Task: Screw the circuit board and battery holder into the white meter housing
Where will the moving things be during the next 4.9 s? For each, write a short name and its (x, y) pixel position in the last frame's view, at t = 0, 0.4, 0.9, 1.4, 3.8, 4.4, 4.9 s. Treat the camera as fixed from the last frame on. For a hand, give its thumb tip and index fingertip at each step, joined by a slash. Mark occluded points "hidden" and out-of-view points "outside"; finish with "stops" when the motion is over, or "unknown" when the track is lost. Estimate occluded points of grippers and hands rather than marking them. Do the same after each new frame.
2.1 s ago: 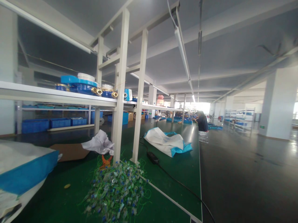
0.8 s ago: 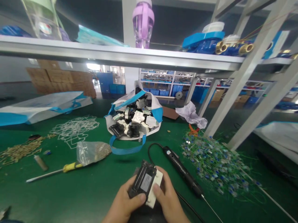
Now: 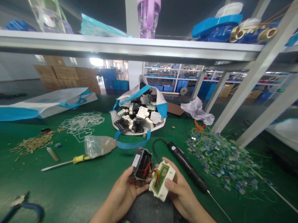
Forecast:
black battery holder: (142, 165) (135, 159) (134, 159) (141, 164) (136, 158) stops
white meter housing with circuit board: (162, 181) (163, 179) (152, 181) (149, 185) (149, 183) stops
left hand: (135, 166)/(145, 167) (127, 161)/(135, 160) (128, 161)/(137, 160) (136, 170)/(142, 165) (127, 161)/(136, 163) (126, 160)/(134, 161) (126, 160)/(133, 161)
right hand: (168, 179)/(165, 159) (170, 181)/(167, 159) (161, 187)/(164, 161) (154, 191)/(148, 186) unknown

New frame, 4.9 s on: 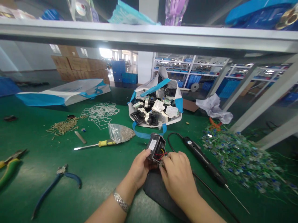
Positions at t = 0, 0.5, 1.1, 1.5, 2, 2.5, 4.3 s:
black battery holder: (156, 148) (157, 150) (157, 151) (156, 149) (152, 148) (150, 151) (150, 151)
thin white rubber gasket: (159, 160) (170, 146) (182, 145) (171, 156) (171, 159) (174, 186) hidden
left hand: (150, 149)/(155, 150) (156, 152)/(158, 152) (157, 156)/(159, 151) (155, 155)/(156, 149) (159, 163)/(161, 149) (167, 179)/(168, 183) (113, 123)/(119, 126)
right hand: (164, 162)/(162, 162) (178, 145)/(179, 150) (191, 133)/(195, 140) (173, 152)/(172, 148) (177, 164)/(172, 154) (181, 171)/(177, 169) (162, 143)/(157, 149)

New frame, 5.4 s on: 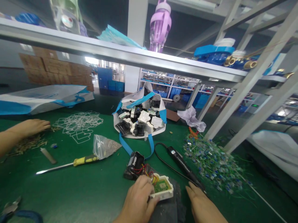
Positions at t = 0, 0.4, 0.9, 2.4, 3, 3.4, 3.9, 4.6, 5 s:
white meter housing with circuit board: (161, 187) (159, 192) stops
black electric screwdriver: (185, 168) (184, 161) hidden (186, 154) (180, 148) (181, 147) (184, 147) (187, 146) (188, 147)
left hand: (153, 196)/(153, 197) (156, 219)/(155, 183) (154, 218)/(151, 181) (156, 205)/(154, 180) (156, 207)/(153, 184) (156, 207)/(154, 185) (155, 206)/(154, 185) (156, 205)/(156, 187) (156, 205)/(156, 184)
right hand: (198, 199)/(185, 185) (183, 162)/(182, 155) unknown

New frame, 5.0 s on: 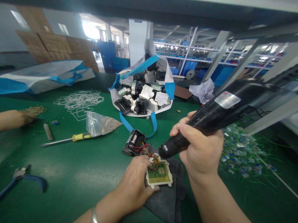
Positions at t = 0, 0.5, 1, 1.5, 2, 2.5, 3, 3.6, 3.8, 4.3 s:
black battery holder: (134, 143) (134, 143) (134, 143) (134, 143) (134, 143) (134, 143) (134, 143) (135, 138) (135, 135) hidden
white meter housing with circuit board: (158, 173) (158, 172) (158, 173) (158, 173) (158, 173) (159, 173) (158, 170) (146, 149) (143, 147) (137, 144)
black electric screwdriver: (213, 118) (214, 118) (213, 117) (213, 117) (213, 118) (211, 117) (244, 122) (201, 131) (180, 143) (188, 156)
left hand: (153, 183)/(154, 165) (153, 182)/(154, 166) (153, 182)/(154, 165) (153, 183)/(154, 166) (153, 183)/(153, 166) (153, 183)/(153, 166) (152, 179)/(151, 157) (137, 144)/(141, 149) (132, 142)/(142, 146) (127, 139)/(141, 143)
right hand: (180, 124)/(189, 117) (181, 125)/(189, 118) (180, 125)/(187, 120) (183, 123)/(190, 117) (179, 125)/(187, 119) (180, 124)/(188, 117) (208, 124)/(219, 109) (187, 126)/(194, 121) (177, 145)/(178, 139) (160, 164)/(159, 163)

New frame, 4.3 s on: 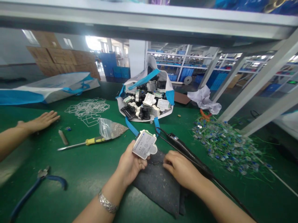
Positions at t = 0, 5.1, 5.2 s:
left hand: (136, 141)/(148, 144) (148, 137)/(147, 141) unknown
right hand: (165, 163)/(164, 162) (179, 147)/(174, 143) (179, 148)/(174, 143)

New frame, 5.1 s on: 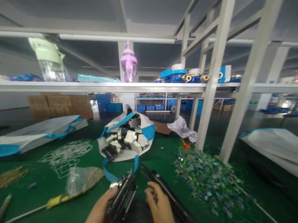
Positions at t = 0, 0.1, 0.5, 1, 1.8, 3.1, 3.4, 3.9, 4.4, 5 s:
black battery holder: (124, 196) (124, 196) (123, 195) (123, 195) (130, 220) outside (127, 217) (129, 217) (130, 219) (132, 216)
white meter housing with circuit board: (115, 187) (114, 188) (113, 191) (113, 191) (123, 199) (127, 210) (115, 206) hidden hidden hidden
black electric screwdriver: (170, 195) (170, 195) (170, 195) (170, 195) (170, 195) (170, 195) (170, 195) (170, 195) (166, 187) (170, 163)
small blue seal tag with green wire: hidden hidden hidden outside (142, 193) hidden hidden hidden hidden hidden
right hand: (147, 190)/(146, 184) (147, 191)/(145, 185) outside (139, 196)/(142, 206) (153, 183)/(153, 183) (159, 184)/(161, 188) (182, 162)/(183, 156) unknown

